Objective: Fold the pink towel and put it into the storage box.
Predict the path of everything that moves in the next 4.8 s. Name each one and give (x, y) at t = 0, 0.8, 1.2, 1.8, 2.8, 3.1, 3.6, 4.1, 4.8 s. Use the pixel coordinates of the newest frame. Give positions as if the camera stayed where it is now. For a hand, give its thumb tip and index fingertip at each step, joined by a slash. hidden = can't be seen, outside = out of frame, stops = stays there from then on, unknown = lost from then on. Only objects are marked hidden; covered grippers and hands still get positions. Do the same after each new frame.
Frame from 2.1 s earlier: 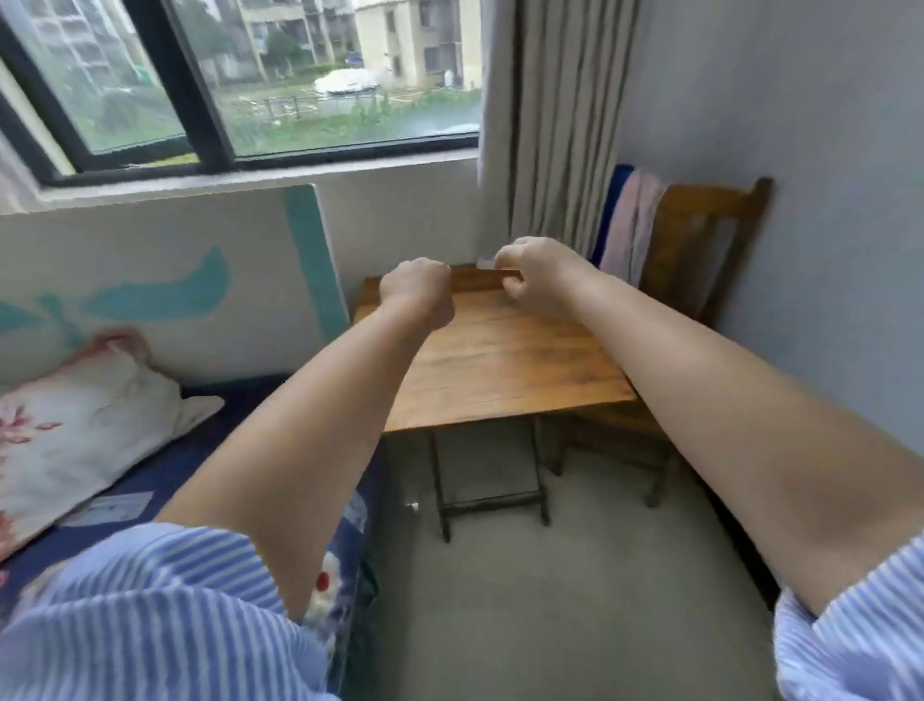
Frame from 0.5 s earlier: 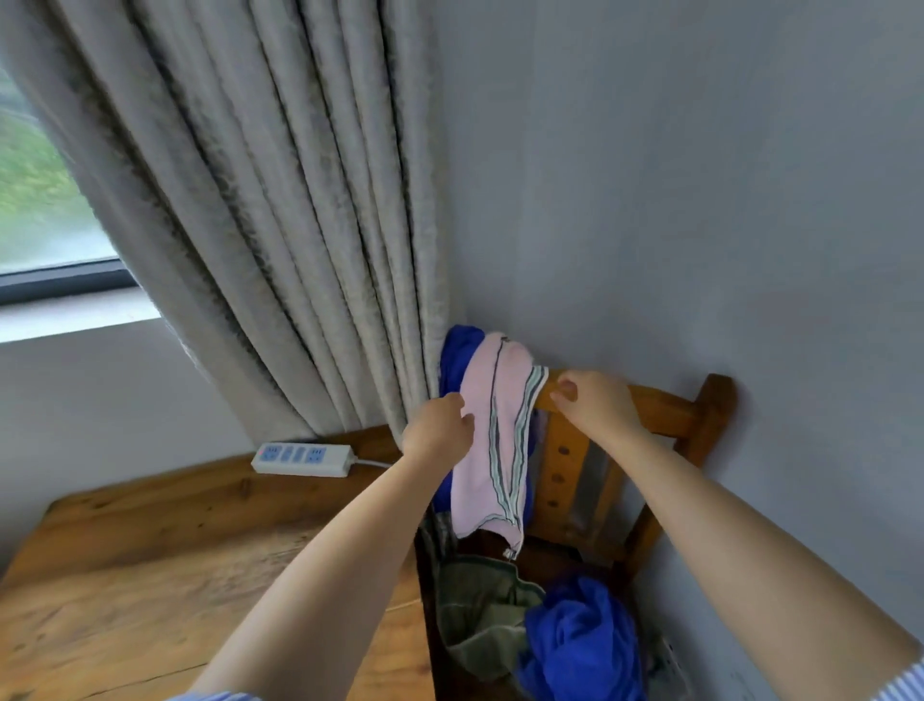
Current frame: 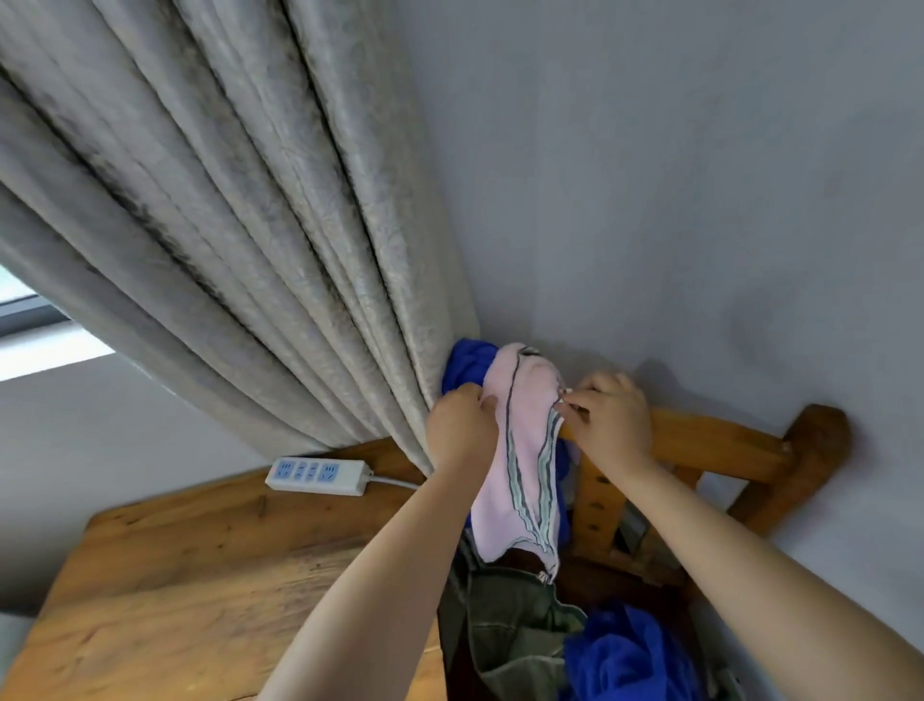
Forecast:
pink towel with striped edges: (520, 455) (460, 632) outside outside outside outside outside outside outside
left hand: (485, 391)/(485, 418) (293, 577)/(313, 561) outside outside outside outside outside outside outside
right hand: (563, 414)/(566, 410) (528, 560)/(527, 530) outside outside outside outside (194, 626)/(210, 616) (71, 478)/(102, 468) outside

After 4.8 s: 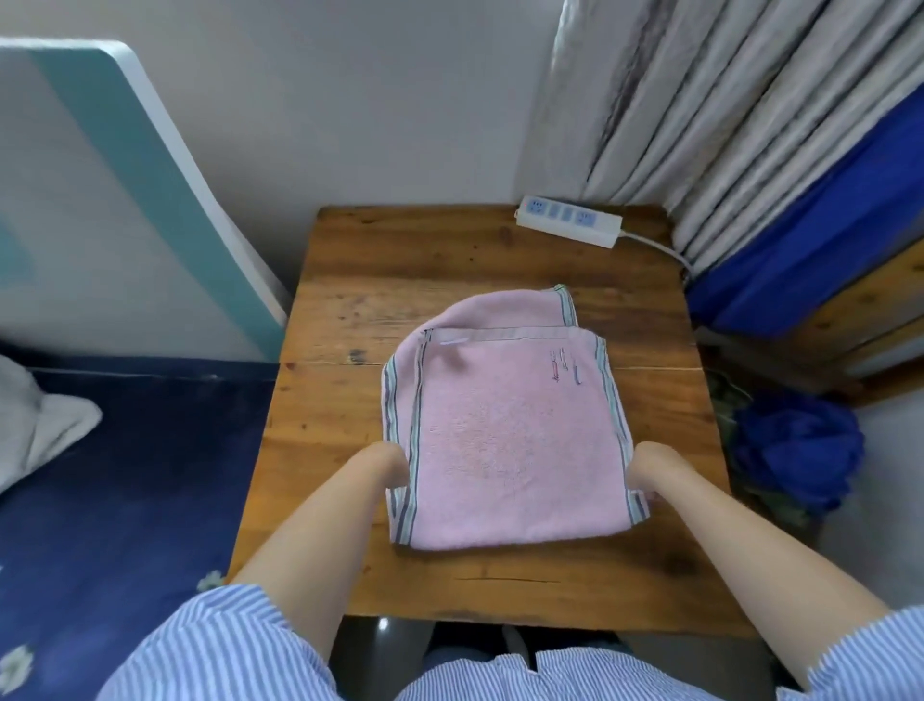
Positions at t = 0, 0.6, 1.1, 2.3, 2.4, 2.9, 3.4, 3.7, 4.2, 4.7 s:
pink towel with striped edges: (508, 431) (501, 433) (498, 415) (499, 399) (503, 400) (506, 411) (502, 391) (490, 387) stops
left hand: (399, 476)/(390, 488) (373, 386)/(376, 401) (380, 352)/(380, 375) (430, 328)/(421, 316) (421, 324)/(417, 315) (417, 325)/(424, 334) (388, 315)/(391, 302) (373, 288)/(383, 295) (391, 298)/(393, 303) (371, 314)/(385, 303)
right hand: (636, 483)/(637, 491) (540, 371)/(544, 385) (469, 296)/(471, 306) (515, 277)/(511, 274) (541, 302)/(538, 309) (598, 340)/(588, 345) (591, 293)/(585, 301) (563, 265)/(555, 269) (552, 289)/(545, 293) (565, 275)/(563, 272)

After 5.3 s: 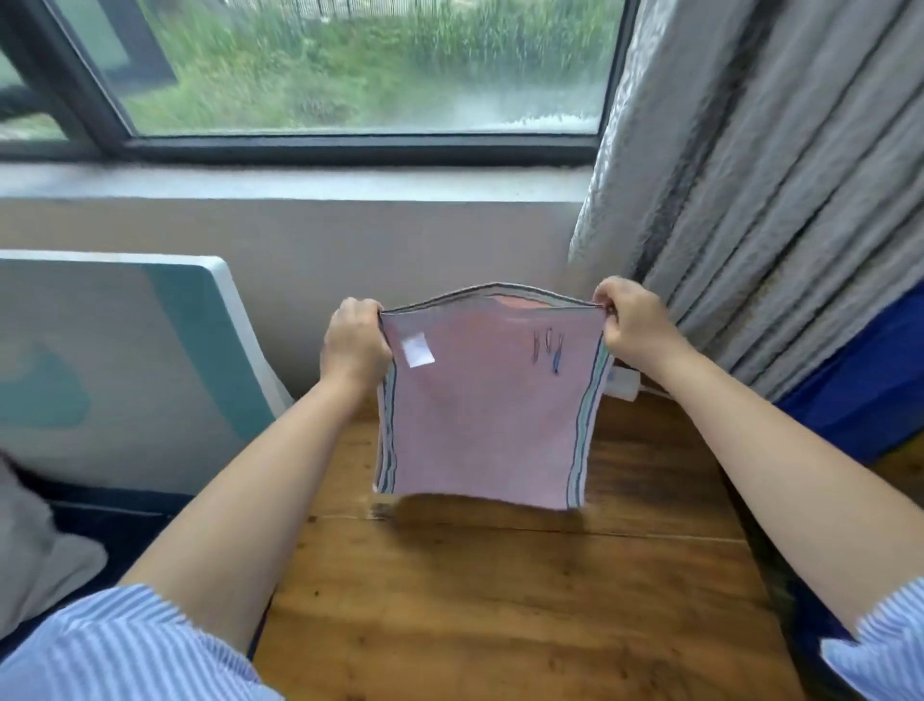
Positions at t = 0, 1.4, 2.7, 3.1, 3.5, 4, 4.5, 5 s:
pink towel with striped edges: (491, 397) (473, 374) (495, 585) stops
left hand: (367, 326)/(371, 315) (327, 413)/(338, 405) (425, 585)/(420, 577) (460, 537)/(447, 501) (466, 540)/(451, 505) (445, 481)/(441, 456) (422, 467)/(426, 440) (401, 467)/(399, 467)
right hand: (615, 314)/(598, 308) (615, 389)/(603, 382) (576, 578)/(583, 585) (504, 528)/(502, 492) (564, 483)/(576, 455) (499, 484)/(497, 453) (560, 472)/(549, 438) (571, 461)/(569, 468)

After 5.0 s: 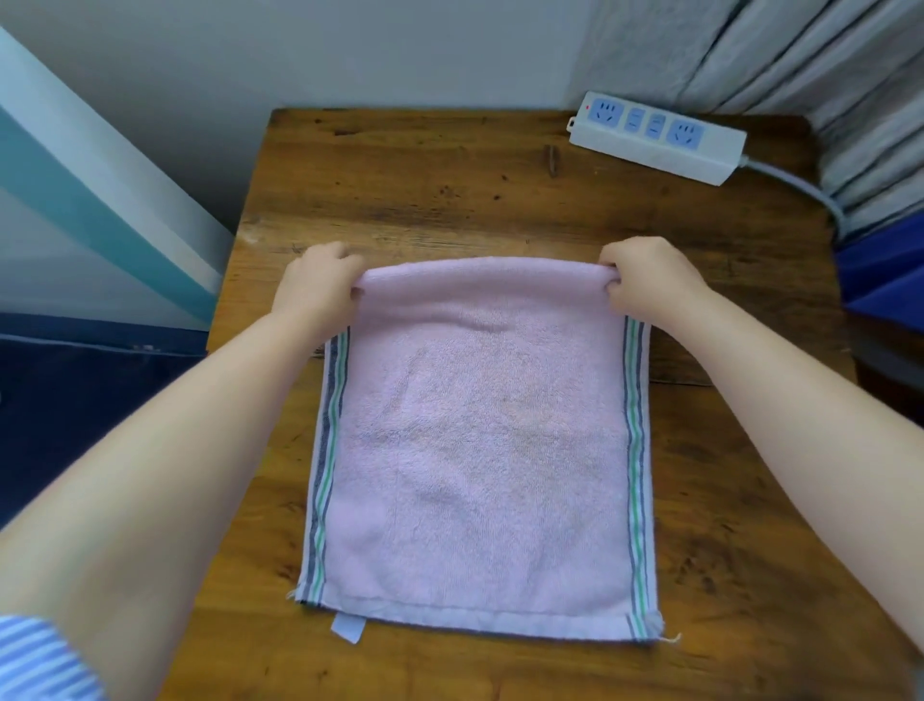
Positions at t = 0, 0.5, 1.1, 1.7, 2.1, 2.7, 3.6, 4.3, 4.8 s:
pink towel with striped edges: (484, 441) (464, 541) (470, 554) (478, 546) (479, 542) stops
left hand: (347, 281)/(344, 281) (269, 447)/(288, 444) (238, 612)/(274, 603) (298, 595)/(316, 576) (314, 599)/(311, 588) (309, 633)/(324, 594) (389, 593)/(399, 550) (372, 538)/(329, 473) (416, 603)/(392, 526)
right hand: (616, 272)/(610, 284) (670, 446)/(649, 421) (690, 636)/(652, 620) (665, 674)/(648, 655) (637, 667)/(644, 657) (539, 671)/(518, 663) (537, 570)/(519, 536) (596, 517)/(629, 462) (602, 618)/(627, 567)

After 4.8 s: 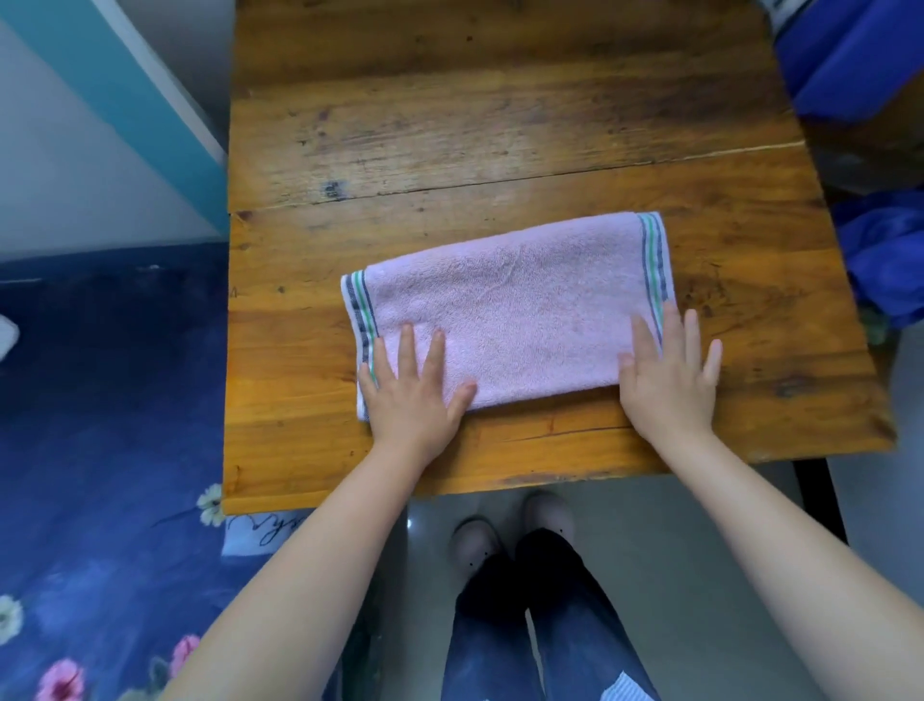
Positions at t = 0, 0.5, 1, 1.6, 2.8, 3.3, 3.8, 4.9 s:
pink towel with striped edges: (513, 314) (508, 317) (561, 310) (613, 245) (628, 277) (623, 285) (621, 293) (616, 296)
left hand: (467, 379)/(434, 328) (476, 394)/(447, 348) (543, 209)/(532, 200) (598, 109)/(605, 101) (524, 363)/(553, 349) (579, 351)/(575, 342) (570, 205)/(551, 224) (597, 283)/(576, 268)
right hand: (625, 353)/(638, 314) (655, 337)/(659, 334) (684, 210)/(690, 216) (691, 130)/(695, 128) (728, 369)/(710, 349) (686, 392)/(692, 364) (607, 273)/(620, 214) (634, 267)/(636, 222)

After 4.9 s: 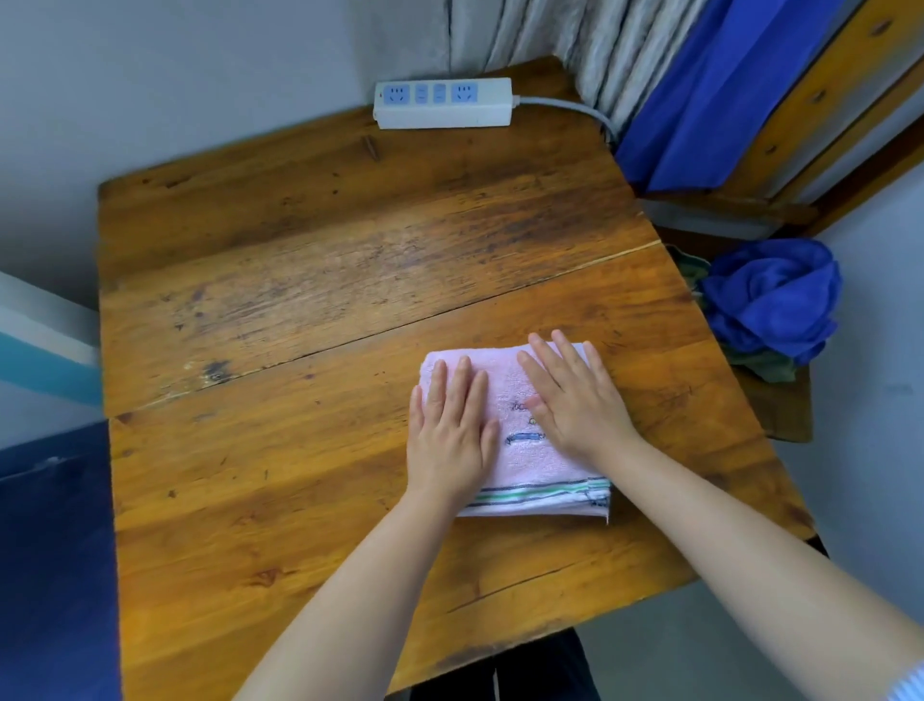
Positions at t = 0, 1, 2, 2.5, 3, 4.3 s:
pink towel with striped edges: (515, 431) (516, 436) hidden hidden hidden outside
left hand: (490, 427)/(474, 402) (465, 412)/(444, 378) unknown
right hand: (526, 397)/(520, 349) (537, 388)/(513, 324) unknown

